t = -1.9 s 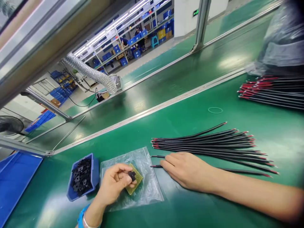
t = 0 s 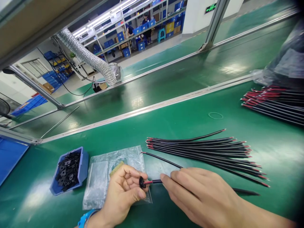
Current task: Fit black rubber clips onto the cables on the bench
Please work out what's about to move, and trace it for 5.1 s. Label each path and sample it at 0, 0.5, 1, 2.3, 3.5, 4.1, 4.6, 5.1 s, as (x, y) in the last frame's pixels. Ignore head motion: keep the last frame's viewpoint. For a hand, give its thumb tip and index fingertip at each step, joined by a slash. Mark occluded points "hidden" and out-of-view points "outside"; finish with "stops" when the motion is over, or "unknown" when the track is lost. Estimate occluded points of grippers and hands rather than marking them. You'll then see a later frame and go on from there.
black rubber clip: (142, 182) (149, 193) (154, 196) (161, 185) (166, 194) stops
black rubber clip: hidden hidden hidden hidden (121, 174) (127, 174) (133, 176) (142, 186)
black cable with red wire ends: (199, 185) (194, 192) (202, 201) (207, 191) (209, 193) stops
black cable with red wire ends: (190, 171) (190, 171) (190, 171) (190, 171) (193, 174) (189, 179) (182, 182) (181, 184)
left hand: (147, 195)/(137, 178) (157, 205)/(144, 184) (160, 203)/(154, 191) (78, 155)/(77, 150) (123, 176)/(129, 171) (127, 176)/(127, 182) (132, 171)/(130, 180) (153, 200)/(143, 181)
right hand: (173, 187)/(161, 180) (178, 201)/(162, 197) (167, 196)/(162, 204) (167, 185)/(169, 193) (162, 158)/(162, 160) (162, 175)/(156, 173) (165, 179)/(159, 180) (163, 186)/(158, 186)

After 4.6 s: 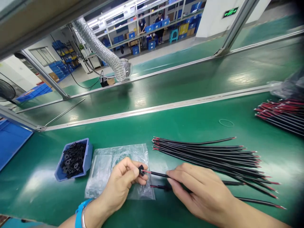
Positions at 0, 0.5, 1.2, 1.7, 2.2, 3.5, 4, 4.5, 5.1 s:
black rubber clip: (142, 170) (150, 181) (155, 185) (162, 192) (162, 189) (171, 185) (169, 183) stops
black rubber clip: hidden hidden hidden hidden hidden hidden hidden (113, 151) (127, 168)
black cable with red wire ends: (197, 181) (197, 183) (201, 189) (197, 192) (201, 193) (210, 185) (227, 187) stops
black cable with red wire ends: hidden hidden hidden hidden hidden hidden (197, 160) (209, 166) (213, 170)
left hand: (141, 166)/(136, 174) (161, 196)/(150, 177) (165, 198)/(156, 179) (169, 203)/(165, 189) (173, 201)/(166, 181) (89, 150)/(85, 151) unknown
right hand: (174, 177)/(167, 178) (172, 183)/(166, 183) (174, 188)/(168, 188) (174, 194)/(168, 201) (174, 186)/(172, 196) (179, 185)/(179, 191) (183, 155)/(178, 156) (179, 166)/(171, 163) (179, 165)/(171, 163)

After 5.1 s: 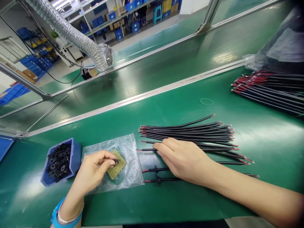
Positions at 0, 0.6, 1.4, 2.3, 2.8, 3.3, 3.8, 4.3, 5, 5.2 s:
black rubber clip: (115, 162) (120, 162) (130, 164) (145, 177) (151, 183) (150, 185) (149, 179) (154, 162) (154, 164) (152, 166)
black cable with red wire ends: (192, 151) (197, 157) (184, 162) (183, 174) (186, 179) (181, 179) (179, 177) (192, 159) (189, 163) (187, 165)
left hand: (113, 160)/(115, 161) (119, 164)/(119, 171) (130, 166)/(125, 169) (149, 185)/(145, 175) (154, 188)/(151, 178) (157, 188)/(154, 180) (158, 184)/(154, 177) (80, 143)/(79, 137) (73, 145)/(75, 139) (138, 168)/(138, 158)
right hand: (163, 151)/(157, 150) (158, 160)/(153, 159) (159, 166)/(153, 165) (162, 182)/(155, 184) (163, 183)/(157, 189) (160, 179)/(159, 196) (158, 177)/(158, 191) (160, 160)/(160, 165) (162, 164)/(159, 167) (161, 166)/(157, 169)

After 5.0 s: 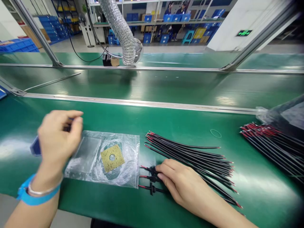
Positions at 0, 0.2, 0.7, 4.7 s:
black rubber clip: (152, 170) (151, 171) hidden (160, 171)
black cable with red wire ends: (190, 181) (190, 181) (192, 188) (191, 181)
left hand: (81, 122)/(83, 116) (141, 168)/(143, 159) (160, 178)/(165, 182) (117, 146)/(116, 147)
right hand: (162, 172)/(155, 174) (161, 173)/(155, 175) (164, 174)/(161, 185) (167, 155)/(166, 158)

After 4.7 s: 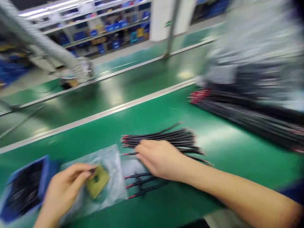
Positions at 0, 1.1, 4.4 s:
black rubber clip: (93, 170) (109, 179) (129, 175)
black cable with red wire ends: (164, 153) (149, 169) (153, 173)
left hand: (91, 173)/(92, 174) (104, 180)/(102, 187) (92, 178)/(98, 171)
right hand: (137, 157)/(139, 159) (131, 176)/(126, 179) (142, 149)/(141, 148)

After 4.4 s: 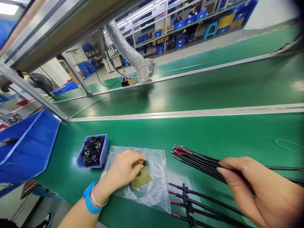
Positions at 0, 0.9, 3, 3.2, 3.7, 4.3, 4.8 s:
black rubber clip: (141, 164) (157, 177) (182, 191) (181, 189) (186, 201) (188, 194) (187, 196)
black cable with red wire ends: (235, 181) (231, 207) (238, 211) (243, 214) (243, 224) (252, 217) (250, 218)
left hand: (139, 165)/(145, 163) (161, 175)/(149, 166) (191, 210)/(175, 179) (186, 203)/(175, 184) (193, 211)/(186, 197) (98, 138)/(98, 139) (91, 132)/(91, 128)
right hand: (219, 170)/(216, 168) (196, 193)/(183, 189) (200, 197)/(187, 192) (196, 195)/(184, 190) (198, 200)/(194, 213) (200, 199)/(199, 205) (205, 171)/(203, 172)

